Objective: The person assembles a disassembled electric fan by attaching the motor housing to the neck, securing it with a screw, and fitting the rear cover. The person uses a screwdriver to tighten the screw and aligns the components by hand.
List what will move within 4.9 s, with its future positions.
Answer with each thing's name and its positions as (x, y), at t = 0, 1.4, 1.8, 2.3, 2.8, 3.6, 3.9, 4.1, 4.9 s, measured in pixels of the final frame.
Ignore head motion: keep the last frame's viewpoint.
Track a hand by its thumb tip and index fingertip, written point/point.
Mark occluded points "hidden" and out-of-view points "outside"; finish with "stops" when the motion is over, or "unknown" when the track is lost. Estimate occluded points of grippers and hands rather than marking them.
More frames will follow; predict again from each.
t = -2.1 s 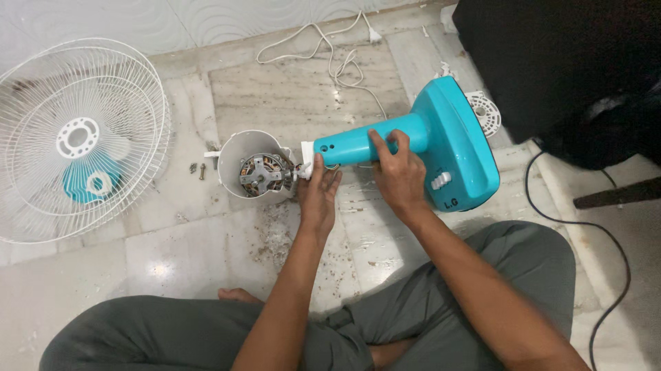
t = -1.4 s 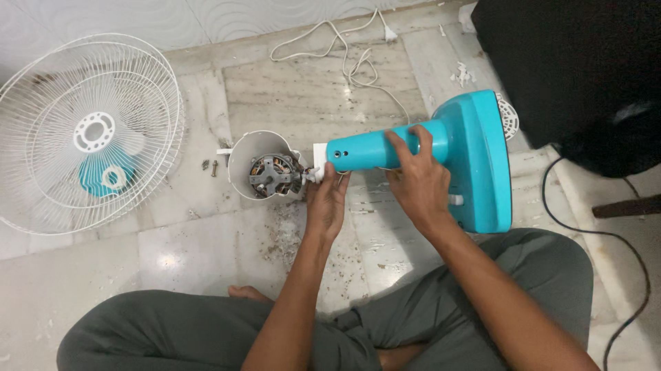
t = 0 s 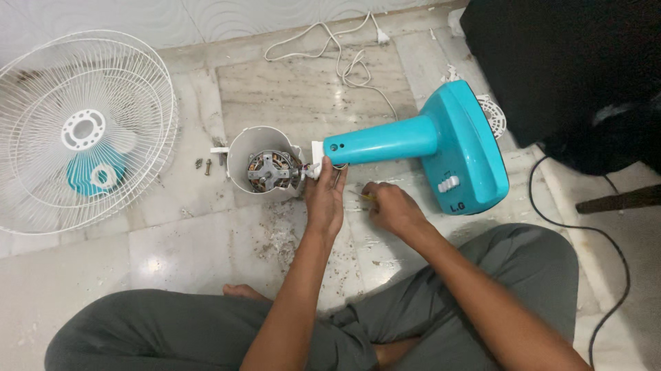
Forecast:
white wing knob screw: (219, 150) (219, 150) (224, 149) (230, 148) (194, 110) (356, 172) (367, 137) (366, 136) (357, 130)
left hand: (325, 162)/(326, 154) (219, 162)/(219, 147) (223, 163)/(228, 149) (230, 154)/(233, 143) (203, 110)/(193, 103) (349, 179)/(350, 160) (364, 195)/(352, 182) (359, 192)/(359, 189) (325, 163)/(333, 160)
right hand: (375, 208)/(365, 191) (361, 201)/(360, 192) (360, 196)/(360, 189) (363, 194)/(361, 185) (365, 194)/(364, 185) (360, 178)/(356, 152) (373, 140)/(369, 125) (370, 142)/(368, 126) (363, 137)/(363, 124)

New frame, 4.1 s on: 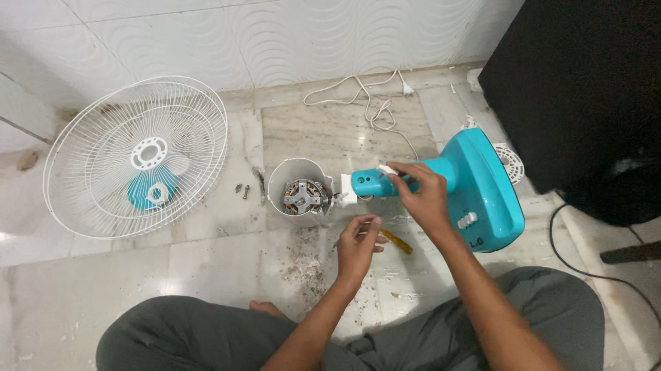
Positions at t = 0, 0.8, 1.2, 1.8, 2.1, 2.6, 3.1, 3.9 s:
white wing knob screw: (387, 170) (380, 167) (386, 164) (382, 166) (381, 167) (373, 166) (367, 169) (368, 169)
left hand: (379, 221)/(378, 218) (347, 193)/(355, 191) (347, 189)/(359, 188) (349, 188)/(352, 184) (351, 186)/(354, 183) stops
right hand: (390, 175)/(390, 161) (384, 171)/(385, 160) (390, 171)/(389, 158) (386, 170)/(387, 159) (385, 171)/(385, 160) (381, 171)/(377, 160) (378, 175)/(372, 166) (369, 185)/(372, 165)

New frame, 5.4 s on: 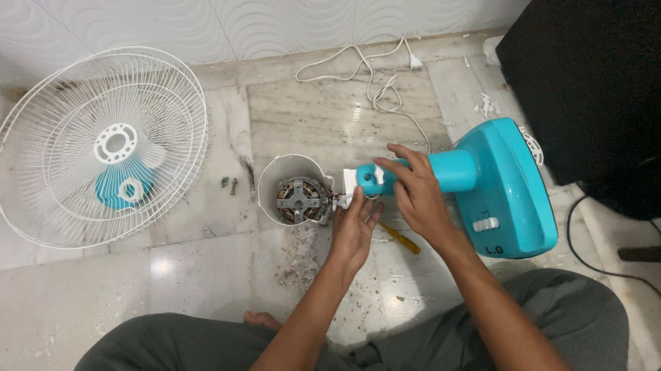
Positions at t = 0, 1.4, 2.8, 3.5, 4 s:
right hand: (401, 182)/(376, 159) (379, 184)/(389, 172) (375, 191)/(374, 155) (377, 193)/(377, 152) (372, 181)/(383, 153)

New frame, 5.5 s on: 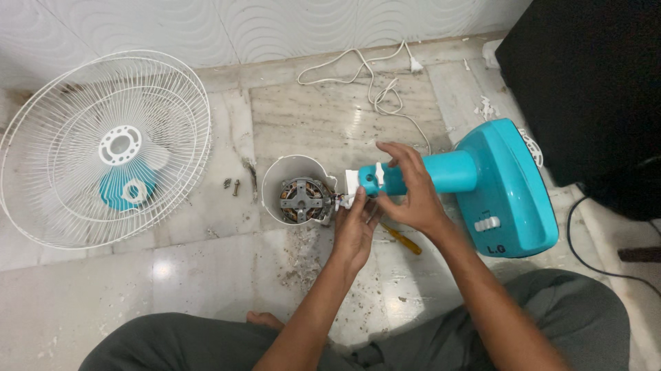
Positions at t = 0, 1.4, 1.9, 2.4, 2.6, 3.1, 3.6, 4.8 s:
left hand: (361, 191)/(365, 185) (362, 191)/(360, 188) (361, 190)/(362, 183) (360, 190)/(366, 184) (357, 191)/(364, 186) (360, 191)/(363, 185) (360, 192)/(365, 185) (359, 190)/(354, 195)
right hand: (381, 193)/(382, 147) (382, 189)/(383, 140) (370, 175)/(384, 151) (372, 167)/(373, 149) (364, 179)/(376, 152) (372, 176)/(380, 162) (367, 187)/(374, 151) (375, 190)/(374, 164)

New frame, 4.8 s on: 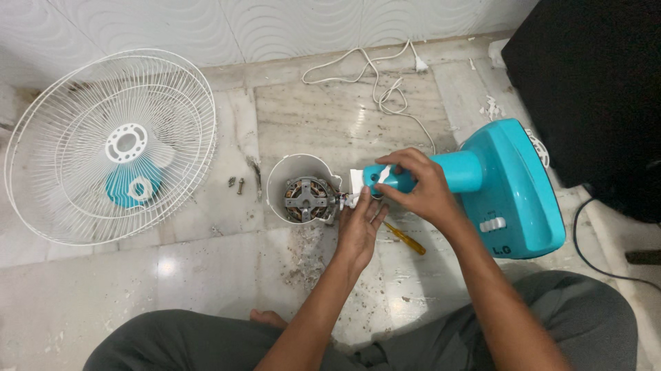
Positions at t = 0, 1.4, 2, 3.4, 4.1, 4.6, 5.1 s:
turquoise fan stand with motor housing: (476, 172) (477, 172) (477, 172) (488, 182) stops
long metal bolt: (241, 187) (241, 187) (241, 187) (241, 187) (241, 187) (243, 189) (297, 193)
left hand: (364, 189)/(359, 194) (366, 190)/(362, 192) (366, 191)/(367, 185) (369, 203)/(373, 198) (254, 208)/(238, 203) (250, 195)/(242, 195) (306, 191)/(305, 184)
right hand: (380, 190)/(380, 163) (380, 189)/(379, 164) (381, 188)/(385, 146) (385, 195)/(385, 167) (414, 228)/(412, 216) (404, 234)/(400, 222) (400, 230)/(397, 219)

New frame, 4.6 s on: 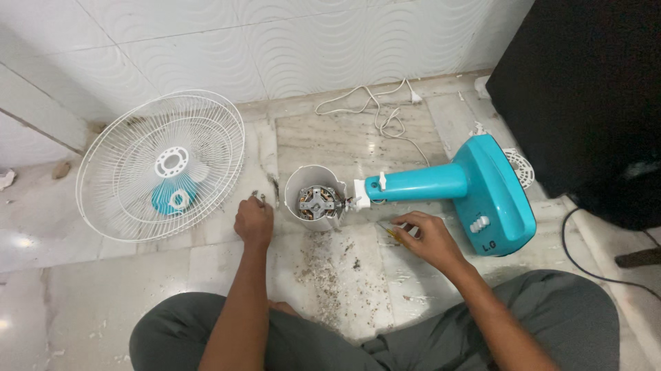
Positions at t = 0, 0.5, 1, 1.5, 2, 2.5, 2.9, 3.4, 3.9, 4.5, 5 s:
long metal bolt: (262, 199) (306, 191) (379, 226) (379, 222) (381, 222) (380, 223) (378, 223) (378, 226) (386, 219) (378, 186) hidden
left hand: (267, 204)/(261, 205) (313, 190)/(313, 185) (375, 232)/(373, 221) (371, 227)/(369, 217) (373, 227)/(370, 217) (373, 227)/(370, 217) (374, 227)/(370, 217) (370, 214)/(365, 239) (379, 222)/(380, 213) (374, 192)/(374, 184) (369, 189)/(377, 171)
right hand: (397, 231)/(394, 222) (392, 225)/(390, 217) (393, 222)/(389, 224) (384, 241)/(394, 198) (387, 242)/(393, 198) (384, 231)/(386, 216) (389, 232)/(385, 220) (390, 232)/(388, 227) (405, 218)/(397, 216) (401, 223)/(396, 215) (404, 217)/(399, 212)

